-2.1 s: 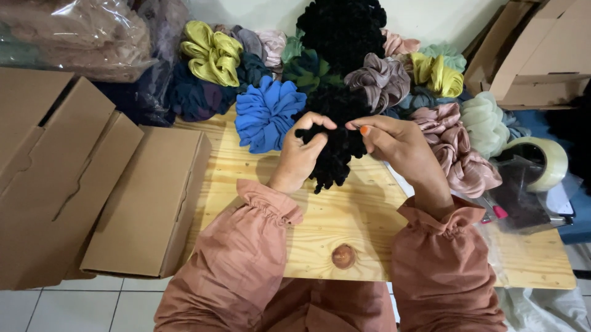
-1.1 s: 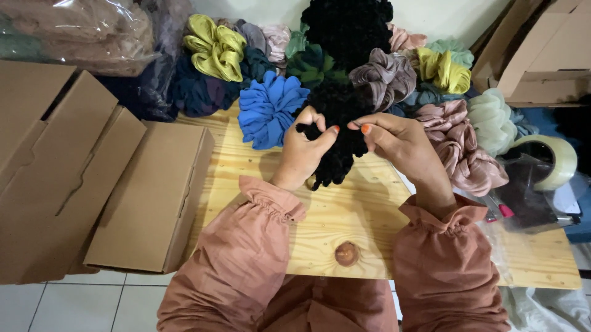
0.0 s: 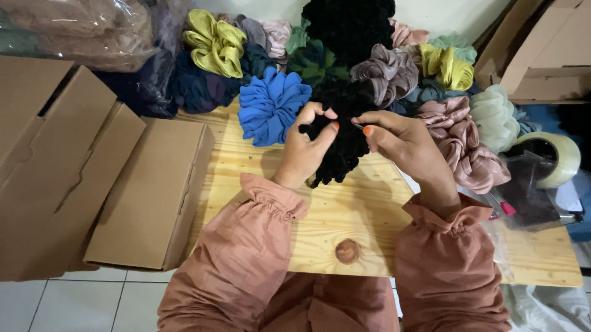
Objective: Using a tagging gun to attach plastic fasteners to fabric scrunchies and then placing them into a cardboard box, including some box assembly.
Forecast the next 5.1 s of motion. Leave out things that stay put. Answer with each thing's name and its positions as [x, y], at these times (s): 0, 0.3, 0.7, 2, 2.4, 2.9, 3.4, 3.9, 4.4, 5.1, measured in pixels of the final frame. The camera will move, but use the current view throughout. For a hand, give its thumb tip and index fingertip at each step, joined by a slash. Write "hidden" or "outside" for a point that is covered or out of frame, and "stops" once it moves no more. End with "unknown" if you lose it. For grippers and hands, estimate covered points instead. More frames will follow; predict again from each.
black ruffled scrunchie: [337, 142] [338, 143] [337, 143] [337, 146] [337, 146] [345, 143] [338, 144] [341, 144] [348, 139] [350, 138]
black thread snips: [361, 127] [363, 124] [363, 126] [361, 129] [360, 129] [393, 134] [419, 168] [420, 177] [422, 185] [422, 185]
brown folding cardboard box: [557, 46] [557, 46] [557, 46] [557, 46] [557, 46] [557, 46] [557, 46] [557, 46] [557, 46] [570, 27]
left hand: [337, 122]/[332, 114] [338, 120]/[329, 116] [335, 122]/[327, 110] [336, 117]/[327, 117] [336, 123]/[329, 116] [323, 117]/[319, 111] [317, 115]/[312, 110] [316, 118]/[308, 116] [317, 121]/[311, 122] [321, 124]/[310, 125]
right hand: [367, 128]/[355, 119] [370, 126]/[357, 120] [366, 126]/[355, 121] [368, 129]/[358, 127] [362, 127]/[355, 137] [400, 134]/[383, 129] [406, 165]/[408, 158] [412, 172]/[414, 160] [514, 72]/[527, 88] [531, 72]/[534, 78]

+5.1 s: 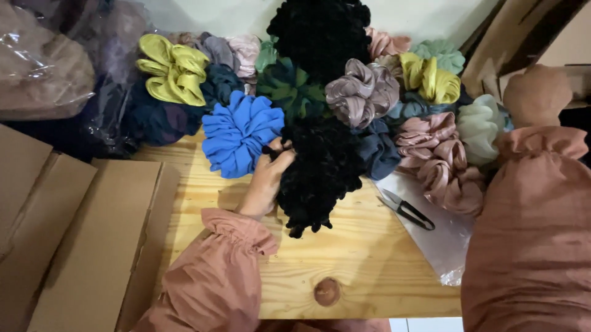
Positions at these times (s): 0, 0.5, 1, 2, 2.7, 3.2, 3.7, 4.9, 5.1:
black ruffled scrunchie: [316, 177] [320, 184] outside outside outside outside outside [295, 248] [295, 264]
brown folding cardboard box: [559, 51] outside hidden [206, 214] [149, 217] [165, 233] [306, 254] [301, 239] [301, 239]
left hand: [293, 151]/[281, 153] [292, 146]/[285, 135] [297, 223]/[242, 144] [203, 238]/[202, 240] [211, 252]/[192, 243] [223, 257]/[199, 250] [270, 248]/[281, 240] [244, 326]/[196, 257] [238, 330]/[222, 282]
right hand: [525, 75]/[529, 81] outside outside [367, 307]/[367, 286] [365, 244]/[365, 231] [342, 180]/[347, 163] [442, 253]/[484, 230] [323, 262]/[314, 217] [333, 293]/[324, 252]

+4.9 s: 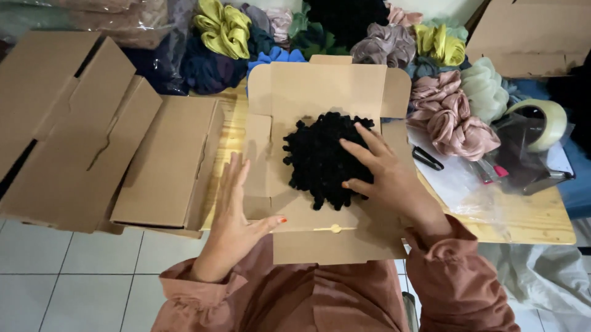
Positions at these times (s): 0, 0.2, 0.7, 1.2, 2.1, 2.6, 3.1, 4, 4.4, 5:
black ruffled scrunchie: [328, 159] [341, 147] stops
brown folding cardboard box: [328, 161] [328, 161] [328, 161] [329, 164] [332, 163] [330, 161] [330, 160] [335, 150] stops
left hand: [286, 218]/[248, 159] [281, 222]/[270, 180] [240, 220]/[256, 201] [236, 216]/[255, 201] [284, 204]/[287, 202] [298, 266]/[287, 202] [293, 269]/[293, 209] [286, 198]/[279, 196] [279, 187]/[282, 184] [279, 195]/[282, 194]
right hand: [347, 182]/[340, 142] [360, 193]/[355, 152] [427, 213]/[412, 193] [428, 214]/[415, 196] [376, 206]/[366, 214] [358, 202]/[341, 181] [363, 204]/[339, 189] [387, 184]/[372, 176] [445, 202]/[424, 181] [417, 190]/[411, 183]

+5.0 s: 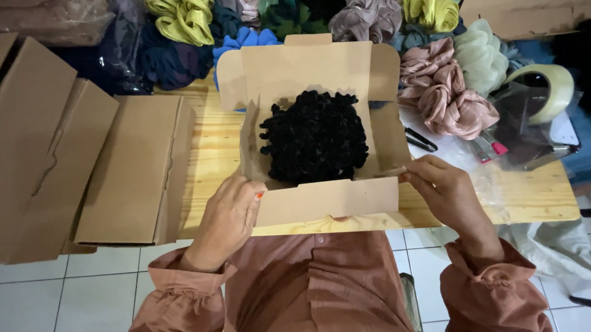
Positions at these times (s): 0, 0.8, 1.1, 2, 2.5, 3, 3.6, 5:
black ruffled scrunchie: [314, 137] [314, 137] [314, 137] [308, 125] [304, 125] [304, 125] [295, 152] [308, 163]
left hand: [257, 195]/[261, 193] [260, 186]/[259, 185] [279, 222]/[269, 178] [281, 209]/[279, 173] [283, 204]/[275, 177] [282, 196]/[260, 194] [282, 197]/[262, 179] [279, 171]/[269, 137]
right hand: [407, 176]/[401, 169] [367, 216]/[366, 167] [371, 206]/[364, 166] [315, 179]/[311, 159] [325, 206]/[321, 176] [320, 174]/[321, 159] [309, 171]/[305, 143] [350, 145]/[351, 112]

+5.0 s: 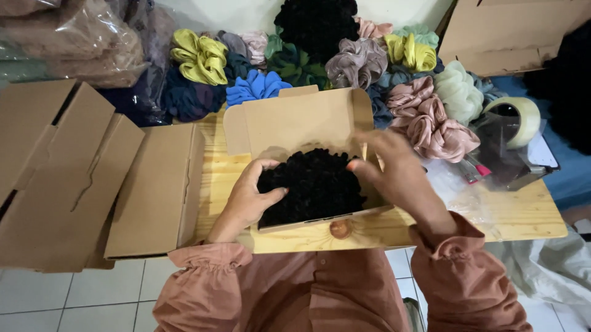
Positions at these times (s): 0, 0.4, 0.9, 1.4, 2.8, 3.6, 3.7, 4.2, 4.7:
left hand: [285, 194]/[276, 164] [286, 196]/[277, 165] [286, 195]/[277, 163] [286, 195]/[277, 164] [284, 192]/[298, 181] [284, 190]/[295, 180] [284, 190]/[295, 179] [286, 188]/[296, 176] [348, 202]/[347, 176]
right hand: [349, 169]/[349, 141] [370, 148]/[367, 135] [364, 138]/[361, 138] [353, 140]/[353, 125] [334, 179]/[318, 155] [368, 131]/[383, 129] [367, 135]/[379, 132] [361, 141]/[377, 134] [359, 139]/[375, 132]

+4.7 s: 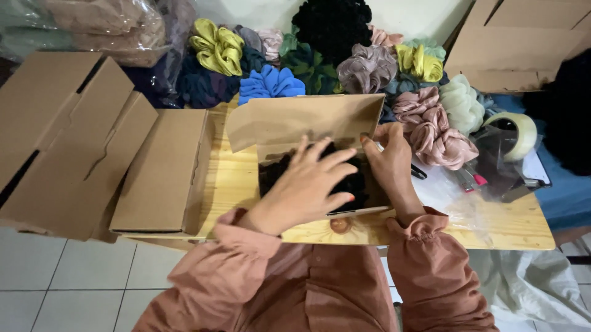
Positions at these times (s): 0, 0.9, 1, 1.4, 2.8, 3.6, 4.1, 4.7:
black ruffled scrunchie: [312, 179] [308, 178] [308, 178] [308, 177] [300, 184] stops
brown folding cardboard box: [317, 161] [318, 164] [318, 163] [318, 159] [311, 185] [316, 183] [319, 181] [322, 183]
left hand: [351, 195]/[351, 171] [356, 171]/[348, 160] [356, 171]/[347, 160] [357, 169]/[350, 159] [282, 206]/[270, 174] [280, 195]/[256, 178] [282, 194]/[253, 174] [280, 195]/[251, 151]
right hand: [364, 139]/[380, 134] [370, 143]/[387, 133] [373, 141]/[388, 130] [380, 129]/[389, 113] [368, 181]/[370, 148] [276, 123]/[265, 127] [272, 121]/[271, 128] [258, 194]/[257, 170]

